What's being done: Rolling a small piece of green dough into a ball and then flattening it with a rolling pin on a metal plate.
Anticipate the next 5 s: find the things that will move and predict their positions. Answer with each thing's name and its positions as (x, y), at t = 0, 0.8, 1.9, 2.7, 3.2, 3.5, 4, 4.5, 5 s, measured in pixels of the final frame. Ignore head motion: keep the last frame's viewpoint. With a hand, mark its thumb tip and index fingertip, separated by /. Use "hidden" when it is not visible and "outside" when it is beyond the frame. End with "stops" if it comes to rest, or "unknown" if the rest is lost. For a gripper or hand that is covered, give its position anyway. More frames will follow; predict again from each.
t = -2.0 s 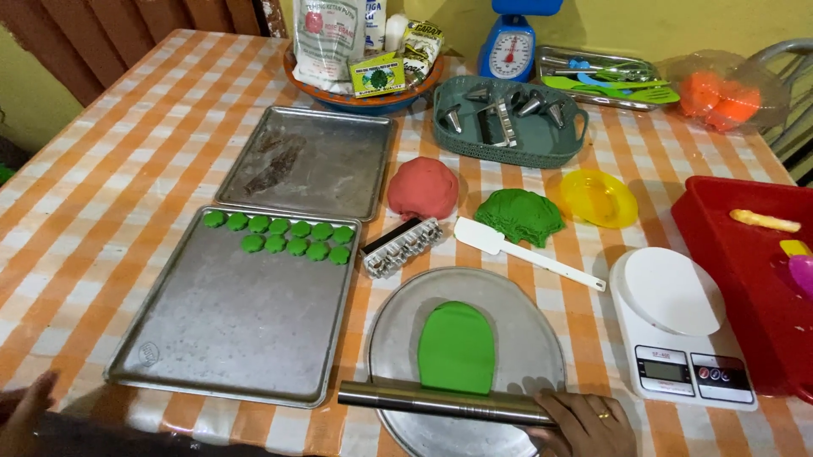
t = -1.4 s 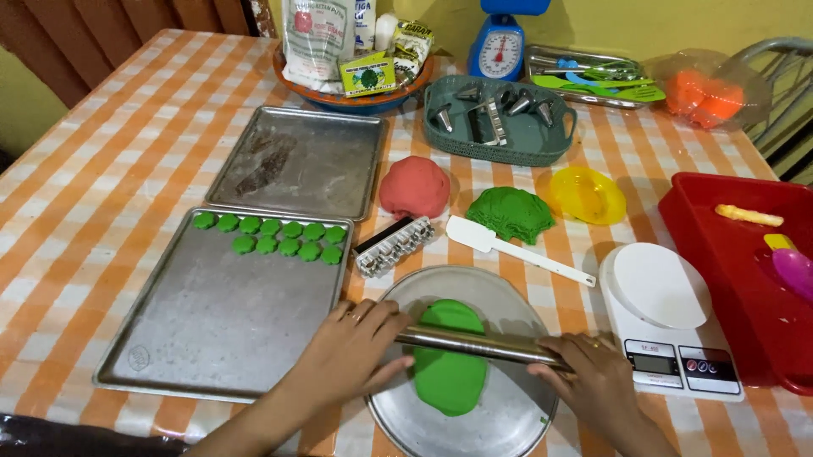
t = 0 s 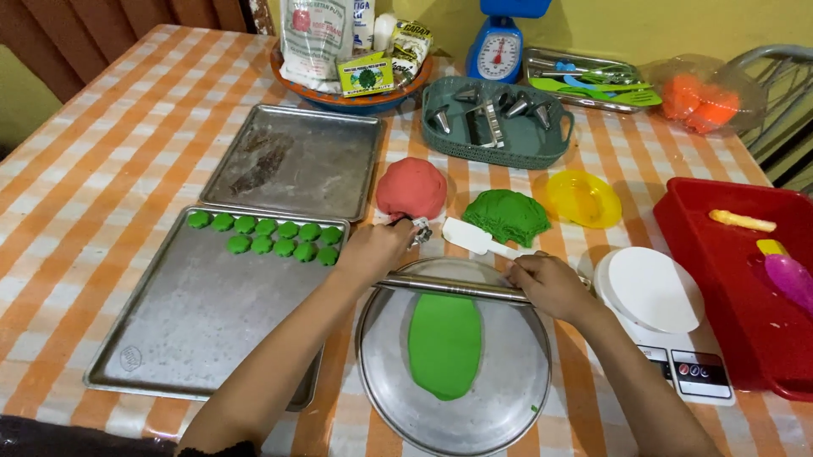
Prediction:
steel rolling pin: (460, 288) (460, 320) (454, 340) (454, 363) (453, 337) (457, 372) (458, 331) (456, 361) (456, 399)
left hand: (411, 235)/(399, 239) (418, 293)/(428, 266) (431, 322)/(412, 273) (423, 383)/(410, 322) (430, 336)/(403, 283) (415, 405)/(401, 338) (420, 291)/(412, 280) (432, 374)/(403, 300) (422, 455)/(398, 354)
right hand: (511, 265)/(514, 290) (513, 329)/(508, 298) (482, 352)/(483, 298) (503, 378)/(508, 318) (490, 338)/(503, 286) (500, 412)/(515, 339) (495, 303)/(500, 273) (484, 371)/(501, 314) (482, 437)/(504, 371)

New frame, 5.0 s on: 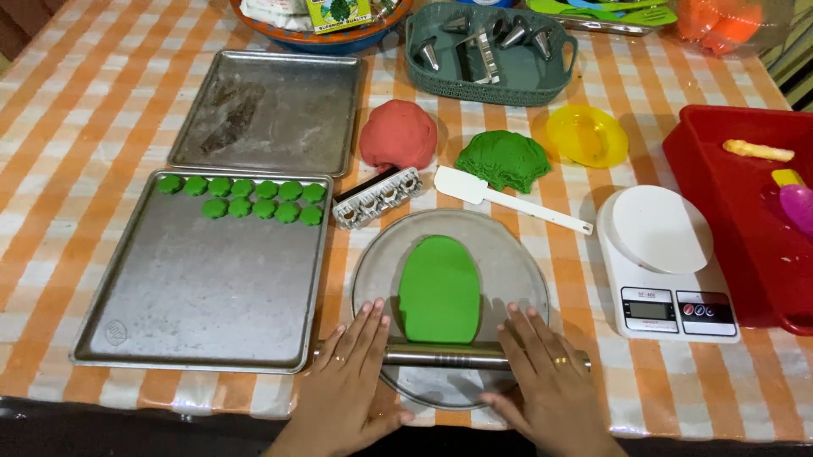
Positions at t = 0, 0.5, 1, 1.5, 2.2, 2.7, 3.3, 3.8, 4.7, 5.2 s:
steel rolling pin: (451, 355) (449, 326) (450, 326) (455, 278) (454, 249) (454, 277) (449, 317) (445, 330) (451, 244) (451, 236)
left hand: (418, 411)/(387, 314) (420, 333)/(382, 262) (421, 319)/(387, 261) (405, 205)/(392, 211) (408, 174)/(399, 183) (421, 226)/(414, 212) (442, 316)/(403, 248) (436, 341)/(406, 274) (394, 148)/(390, 141) (395, 144)/(395, 133)
right hand: (479, 390)/(500, 324) (476, 343)/(489, 277) (478, 339)/(488, 277) (488, 228)/(498, 205) (504, 168)/(507, 167) (484, 227)/(495, 213) (478, 324)/(496, 263) (483, 345)/(492, 290) (502, 154)/(516, 146) (495, 140)/(507, 131)

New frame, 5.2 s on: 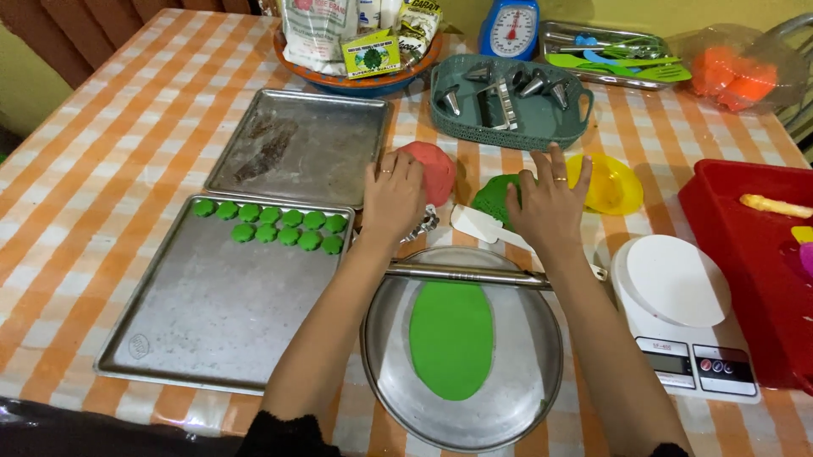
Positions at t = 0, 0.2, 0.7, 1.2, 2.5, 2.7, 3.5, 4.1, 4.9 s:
steel rolling pin: (465, 274) (463, 284) (457, 319) (455, 327) (453, 354) (453, 357) (448, 367) (454, 388) (452, 395)
round metal plate: (461, 348) (461, 348) (457, 379) stops
flat oval of green dough: (451, 335) (451, 335) (445, 364) stops
left hand: (416, 183)/(417, 174) (425, 200)/(425, 190) (432, 250)/(427, 231) (433, 262)/(429, 242) (455, 357)/(429, 286) (449, 372)/(427, 302) (419, 318)/(404, 274) (423, 382)/(393, 313) (417, 354)/(397, 301)
right hand: (511, 185)/(523, 177) (511, 202)/(525, 186) (495, 249)/(505, 232) (489, 279)/(494, 262) (467, 360)/(481, 310) (468, 369)/(482, 310) (485, 356)/(484, 309) (479, 414)/(493, 336) (485, 391)/(483, 329)

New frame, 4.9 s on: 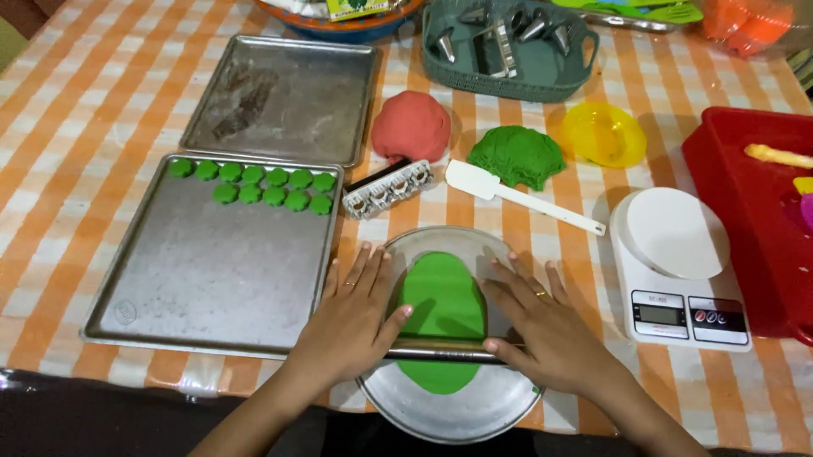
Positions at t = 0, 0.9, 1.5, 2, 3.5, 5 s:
steel rolling pin: (447, 349) (449, 378) (449, 379) (452, 305) (461, 239) (464, 278)
round metal plate: (450, 334) (450, 334) (450, 333) (452, 291) stops
flat oval of green dough: (441, 322) (441, 322) (440, 325) (444, 282) stops
left hand: (412, 310)/(390, 258) (406, 384)/(385, 318) (407, 383)/(385, 313) (417, 269)/(396, 239) (419, 184)/(413, 164) (446, 275)/(435, 213)
right hand: (481, 345)/(479, 284) (477, 407)/(491, 322) (480, 408)/(493, 326) (471, 303)/(489, 258) (492, 202)/(507, 186) (503, 297)/(502, 242)

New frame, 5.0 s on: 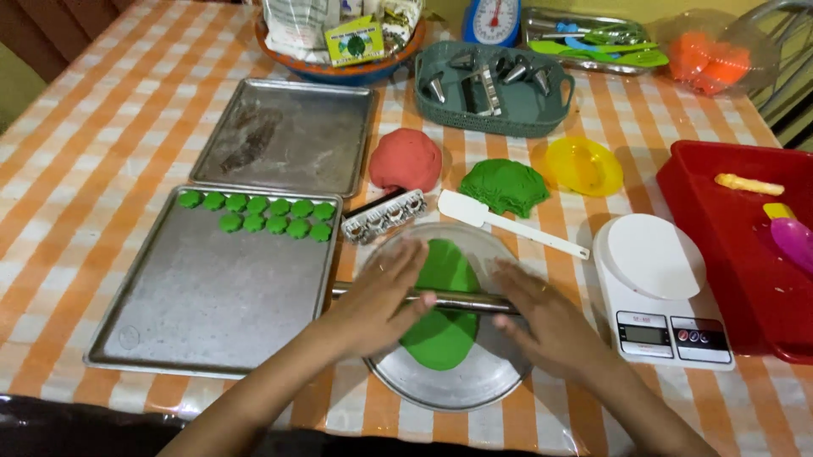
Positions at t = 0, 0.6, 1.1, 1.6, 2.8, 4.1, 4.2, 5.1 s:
steel rolling pin: (455, 301) (449, 331) (453, 367) (786, 239) hidden hidden hidden hidden
left hand: (437, 297)/(427, 240) (432, 325)/(404, 256) (412, 398)/(407, 321) (380, 384)/(375, 322) (439, 280)/(444, 260) (452, 304)/(442, 249) (456, 307)/(442, 258) (459, 308)/(455, 250)
right hand: (492, 319)/(491, 267) (478, 341)/(481, 282) (514, 402)/(521, 365) (793, 300)/(794, 316) (426, 341)/(430, 269) (453, 316)/(468, 253) (447, 326)/(457, 264) (450, 326)/(465, 258)

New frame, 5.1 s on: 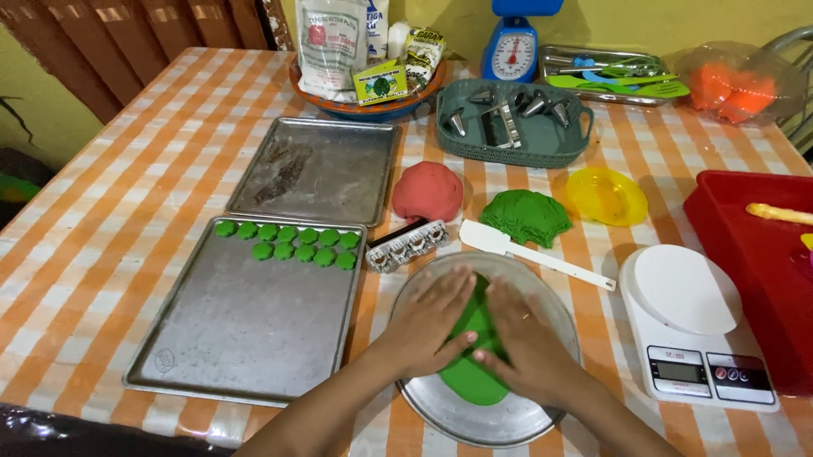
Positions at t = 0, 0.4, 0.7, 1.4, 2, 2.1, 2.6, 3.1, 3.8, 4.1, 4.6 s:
left hand: (480, 335)/(476, 277) (486, 357)/(488, 310) (492, 384)/(493, 321) (493, 382)/(504, 328) (491, 367)/(483, 299) (488, 370)/(481, 308) (478, 366)/(464, 283) (471, 370)/(461, 273) (474, 348)/(464, 291) (484, 376)/(478, 303) (486, 356)/(465, 281)
right hand: (471, 354)/(486, 284) (513, 342)/(537, 263) (515, 349)/(541, 268) (513, 352)/(540, 273) (506, 346)/(533, 272) (505, 347)/(532, 273) (467, 386)/(469, 312) (459, 403)/(465, 310) (467, 371)/(483, 296) (472, 373)/(487, 296) (476, 362)/(498, 285)

